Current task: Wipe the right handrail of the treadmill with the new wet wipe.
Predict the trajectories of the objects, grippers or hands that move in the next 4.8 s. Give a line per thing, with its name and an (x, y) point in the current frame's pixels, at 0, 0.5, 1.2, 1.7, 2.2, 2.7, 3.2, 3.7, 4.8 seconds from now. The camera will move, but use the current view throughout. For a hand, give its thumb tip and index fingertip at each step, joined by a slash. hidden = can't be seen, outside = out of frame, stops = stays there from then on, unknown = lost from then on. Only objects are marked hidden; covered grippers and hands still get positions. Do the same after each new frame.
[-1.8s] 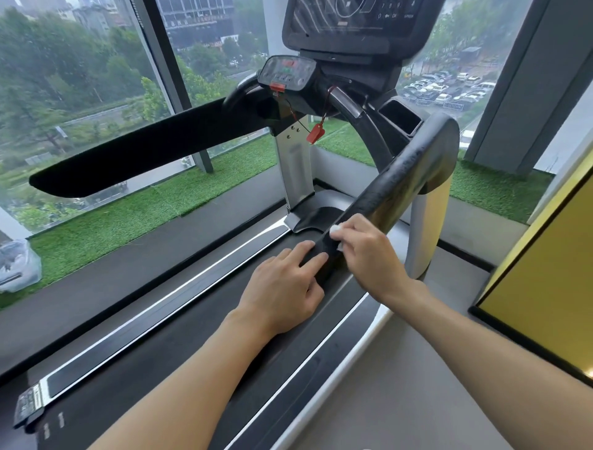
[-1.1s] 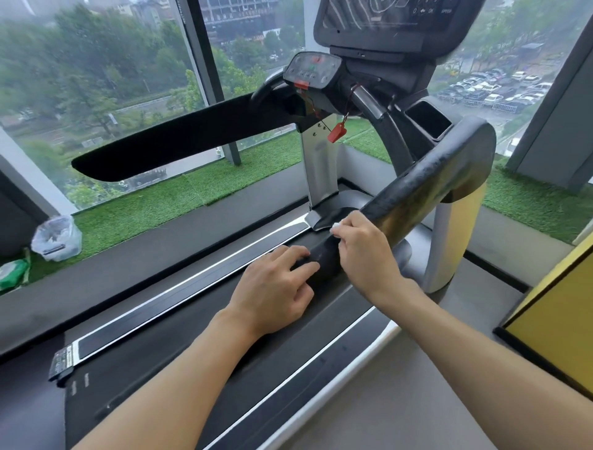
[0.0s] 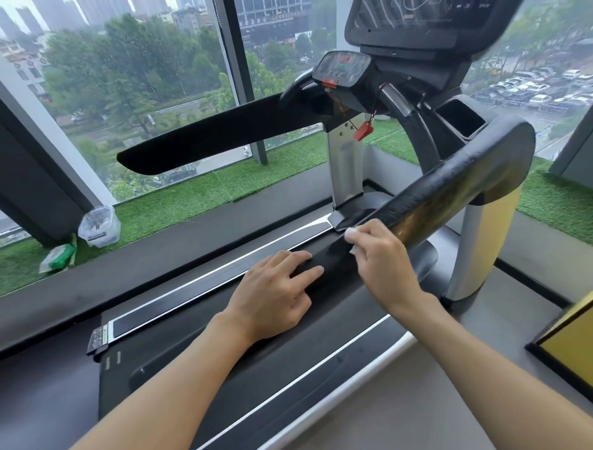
crumpled white wet wipe: (350, 236) (324, 244) (305, 259) (334, 249) (290, 267) (297, 270) (294, 272) (268, 285) (259, 297)
left hand: (300, 289)/(316, 272) (279, 302)/(302, 284) (276, 302)/(296, 286) (263, 308)/(284, 292) (252, 317)/(274, 296) (240, 320)/(260, 306) (218, 329)/(235, 317) (221, 340)/(231, 305) (186, 329)/(210, 332)
right hand: (362, 246)/(349, 236) (334, 262)/(327, 262) (321, 275)/(307, 274) (345, 263)/(331, 250) (305, 280)/(292, 279) (307, 288)/(291, 275) (308, 287)/(294, 275) (284, 296)/(267, 286) (269, 308)/(259, 297)

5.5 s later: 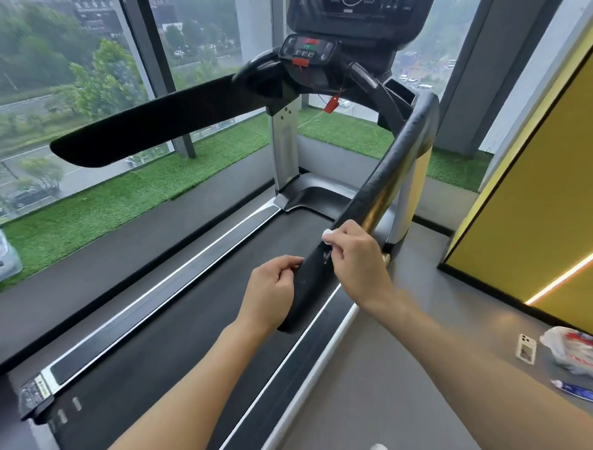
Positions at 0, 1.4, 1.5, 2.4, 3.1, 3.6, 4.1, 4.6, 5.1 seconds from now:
crumpled white wet wipe: (327, 236) (335, 248) (318, 259) (311, 259) (279, 288) (295, 281) (274, 325) (281, 303) (251, 318)
left hand: (283, 269)/(308, 262) (281, 281)/(307, 272) (281, 281)/(307, 272) (267, 294)/(286, 286) (288, 331)/(273, 291) (292, 330)/(274, 295) (267, 343)/(269, 291) (254, 357)/(264, 301) (237, 306)/(250, 315)
right hand: (333, 240)/(323, 238) (342, 255)/(333, 246) (326, 274)/(313, 264) (323, 266)/(307, 260) (288, 299)/(275, 297) (307, 291)/(291, 284) (285, 330)/(270, 327) (293, 316)/(278, 310) (261, 325)/(244, 310)

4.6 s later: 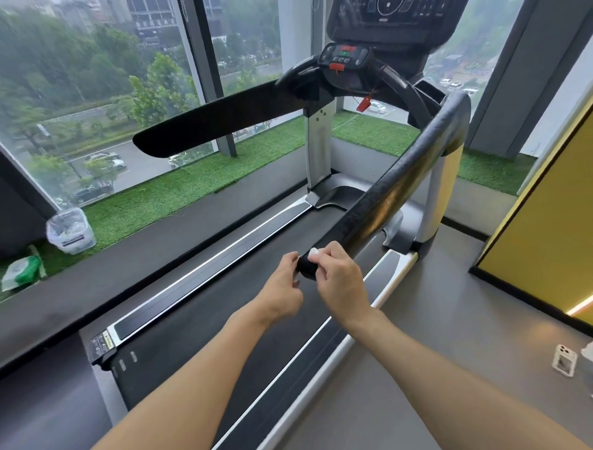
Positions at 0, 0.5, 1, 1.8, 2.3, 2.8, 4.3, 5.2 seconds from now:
crumpled white wet wipe: (313, 253) (290, 258) (303, 193) (362, 148) (414, 141) (421, 135) (420, 137) (410, 167)
left hand: (290, 293)/(299, 255) (281, 246)/(290, 253) (299, 187)/(309, 193) (362, 148)/(360, 152) (417, 138)/(416, 141) (422, 134)/(422, 138) (421, 136)/(423, 133) (411, 163)/(413, 168)
right hand: (322, 263)/(310, 259) (297, 263)/(285, 251) (297, 187)/(300, 186) (401, 146)/(412, 134) (422, 130)/(432, 120) (422, 134)/(433, 124) stops

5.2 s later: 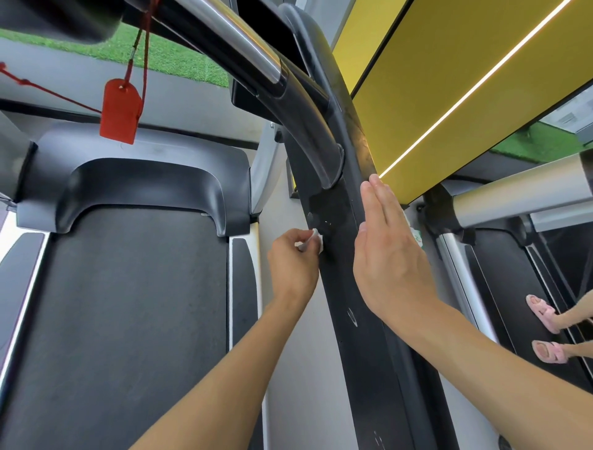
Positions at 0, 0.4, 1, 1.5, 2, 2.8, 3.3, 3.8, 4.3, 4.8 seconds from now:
crumpled white wet wipe: (313, 240) (312, 231) (318, 226) (330, 217) (327, 230) (313, 247) (334, 242) (344, 245) (321, 263) (328, 261)
left hand: (311, 231)/(316, 239) (309, 221)/(316, 229) (321, 215)/(327, 221) (335, 208)/(339, 211) (327, 223)/(330, 223) (309, 241)/(311, 239) (333, 235)/(336, 237) (345, 239)/(349, 238) (322, 254)/(326, 259) (325, 253)/(329, 261)
right hand: (364, 227)/(366, 181) (362, 227)/(367, 180) (363, 228)/(367, 181) (364, 230)/(374, 182) (371, 287)/(383, 232) stops

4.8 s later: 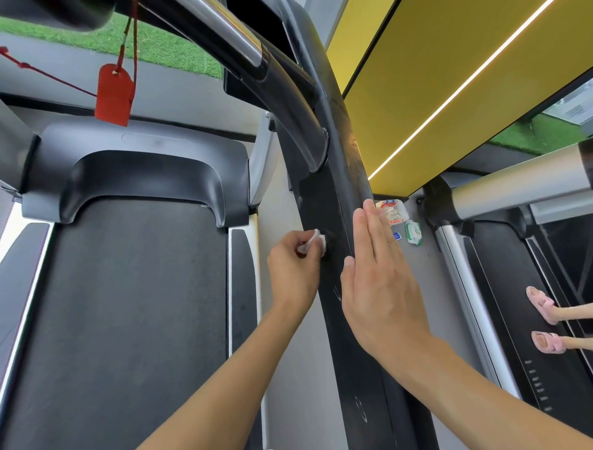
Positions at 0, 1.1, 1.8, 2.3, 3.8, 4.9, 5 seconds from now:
crumpled white wet wipe: (316, 242) (322, 251) (309, 262) (330, 262) (336, 269) (316, 289) (313, 292)
left hand: (313, 234)/(317, 242) (326, 240)/(328, 244) (306, 258)/(313, 260) (329, 252)/(334, 256) (338, 262)/(343, 260) (313, 283)/(316, 283) (313, 285)/(315, 286)
right hand: (353, 258)/(364, 212) (353, 309)/(371, 255) (357, 306)/(372, 253) (357, 306)/(372, 253) (358, 306)/(372, 253) (360, 343)/(381, 286) (359, 343)/(380, 287)

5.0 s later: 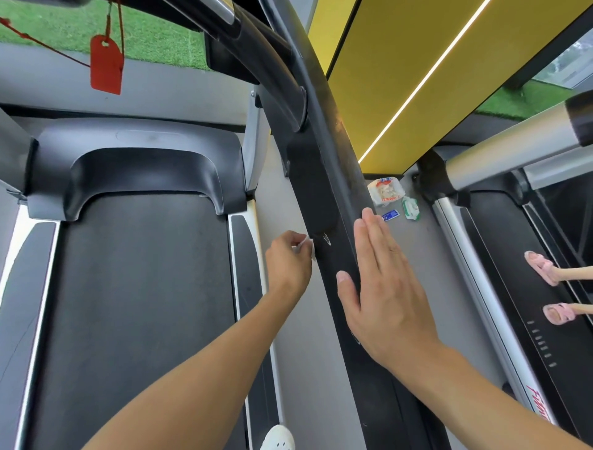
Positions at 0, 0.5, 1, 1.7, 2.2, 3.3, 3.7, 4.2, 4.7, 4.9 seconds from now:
crumpled white wet wipe: (307, 245) (319, 229) (330, 223) (314, 245) (312, 264) (328, 245) (337, 232) (331, 241) (316, 249) (338, 232)
left hand: (305, 238)/(308, 240) (320, 221)/(322, 221) (334, 220)/(337, 215) (314, 236)/(318, 237) (312, 259)/(318, 258) (327, 237)/(328, 237) (335, 226)/(337, 225) (331, 241)/(333, 234) (314, 249)/(312, 242) (334, 236)/(335, 225)
right hand: (346, 271)/(361, 220) (346, 270)/(362, 220) (346, 270)/(362, 220) (348, 270)/(362, 221) (347, 269)/(362, 219) (348, 269)/(362, 219) (348, 265)/(362, 218) (358, 276)/(367, 226) (358, 298)/(370, 247) (358, 300)/(372, 247)

